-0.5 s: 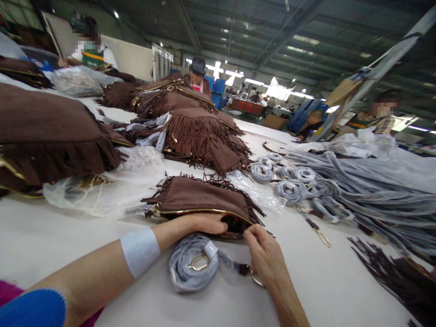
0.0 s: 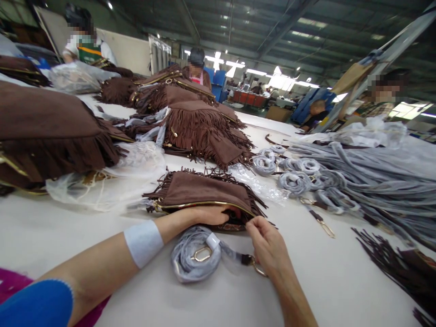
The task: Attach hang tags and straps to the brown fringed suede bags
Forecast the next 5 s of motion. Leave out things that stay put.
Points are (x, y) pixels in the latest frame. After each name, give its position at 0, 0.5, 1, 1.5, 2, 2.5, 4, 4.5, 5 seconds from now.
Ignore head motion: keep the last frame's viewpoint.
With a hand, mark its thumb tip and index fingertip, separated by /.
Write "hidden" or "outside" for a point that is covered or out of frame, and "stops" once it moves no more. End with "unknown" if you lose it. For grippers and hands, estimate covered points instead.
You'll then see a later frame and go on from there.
brown fringed suede bag: (203, 197) (203, 197) (204, 197) (201, 199) (197, 200) (198, 199) (198, 202) (202, 199) (213, 203)
right hand: (249, 223)/(249, 234) (245, 230)/(244, 238) (241, 222)/(237, 229) (292, 219)/(271, 218) (274, 215)/(264, 212) (272, 215)/(263, 217) (257, 222)/(252, 231) (224, 265)/(216, 251) (203, 274)/(190, 256)

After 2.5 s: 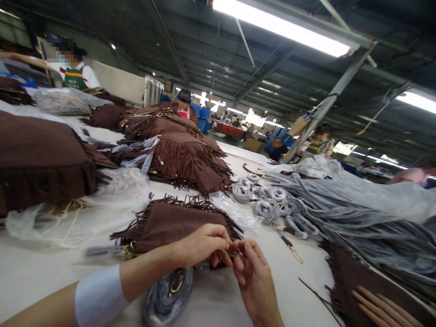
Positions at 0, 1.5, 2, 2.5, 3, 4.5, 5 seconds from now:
brown fringed suede bag: (181, 229) (177, 234) (185, 228) (200, 228) (199, 232) (179, 241) (179, 227)
left hand: (229, 247)/(229, 247) (228, 248)/(228, 256) (217, 259)/(228, 245) (187, 232)/(183, 234) (186, 243)/(182, 249) (70, 283)/(59, 290) (189, 253)/(200, 233)
right hand: (245, 243)/(239, 246) (233, 252)/(230, 261) (202, 300)/(195, 285) (181, 316)/(168, 295) unknown

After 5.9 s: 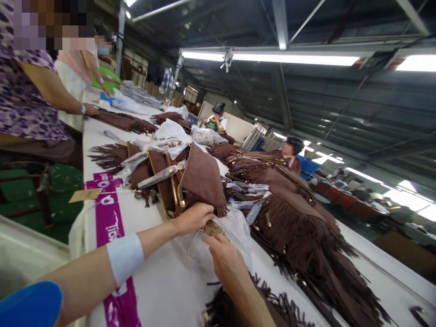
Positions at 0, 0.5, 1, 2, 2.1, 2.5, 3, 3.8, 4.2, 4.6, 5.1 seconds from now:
brown fringed suede bag: (235, 311) (235, 311) (235, 311) (235, 311) (235, 311) (235, 311) (235, 311) (235, 311) (241, 299) (230, 283) (226, 292)
brown cardboard hang tag with string: (214, 230) (212, 232) (252, 277) outside hidden hidden hidden hidden hidden hidden hidden
left hand: (214, 216)/(208, 222) (212, 217)/(207, 224) (207, 220)/(206, 226) outside outside outside unknown
right hand: (214, 249)/(200, 244) (210, 250)/(207, 259) (292, 250)/(289, 250) unknown

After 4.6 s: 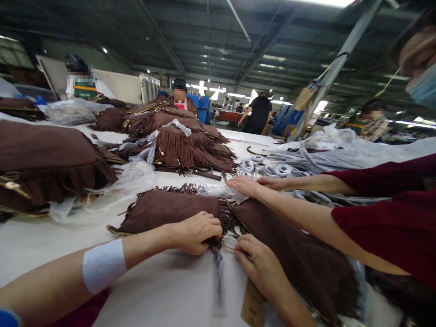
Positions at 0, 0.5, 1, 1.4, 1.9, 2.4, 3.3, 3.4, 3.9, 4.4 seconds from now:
brown fringed suede bag: (174, 214) (174, 220) (168, 222) stops
brown cardboard hang tag with string: (254, 304) (254, 291) (242, 252) (251, 283) (246, 279) (239, 279) (239, 271) (230, 267) (234, 264) (238, 269)
left hand: (207, 244)/(215, 244) (226, 247)/(229, 246) (220, 229)/(219, 224) (220, 227)/(217, 223) (220, 227)/(217, 223) (222, 233)/(222, 227) (213, 225)/(211, 229) (214, 221)/(212, 225) (217, 238)/(220, 226) (216, 231)/(217, 234)
right hand: (237, 250)/(234, 258) (243, 248)/(244, 255) (241, 224)/(240, 234) (232, 235)/(232, 245) (227, 233)/(225, 244) (217, 230)/(221, 239) (225, 230)/(224, 235) (220, 229)/(218, 236) (216, 225)/(219, 238) (221, 228)/(222, 240)

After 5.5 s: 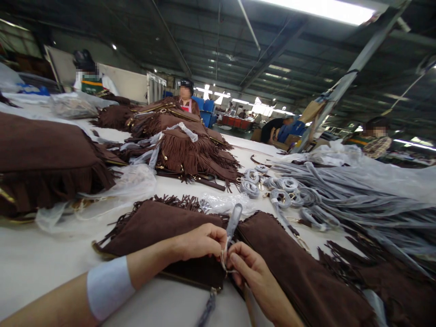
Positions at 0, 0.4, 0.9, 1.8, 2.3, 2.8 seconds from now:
brown cardboard hang tag with string: (248, 303) (232, 268) (233, 250) (235, 241) (232, 244) (227, 258)
left hand: (220, 256)/(223, 254) (220, 243)/(221, 239) (218, 241)/(218, 237) (218, 243)/(217, 239) (216, 237)/(218, 232) (220, 234)/(224, 238)
right hand: (229, 254)/(228, 265) (247, 267)/(238, 245) (240, 250)/(237, 258) (246, 247)/(245, 251) (242, 252)/(241, 257) (232, 257)/(229, 264)

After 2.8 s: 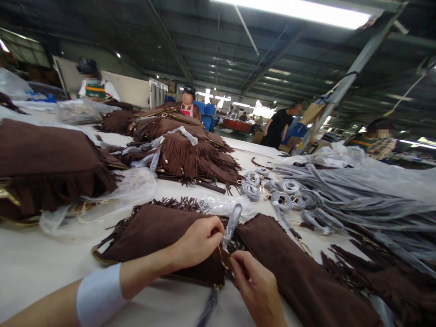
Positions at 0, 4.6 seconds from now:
left hand: (218, 237)/(223, 240) (114, 216)/(126, 216)

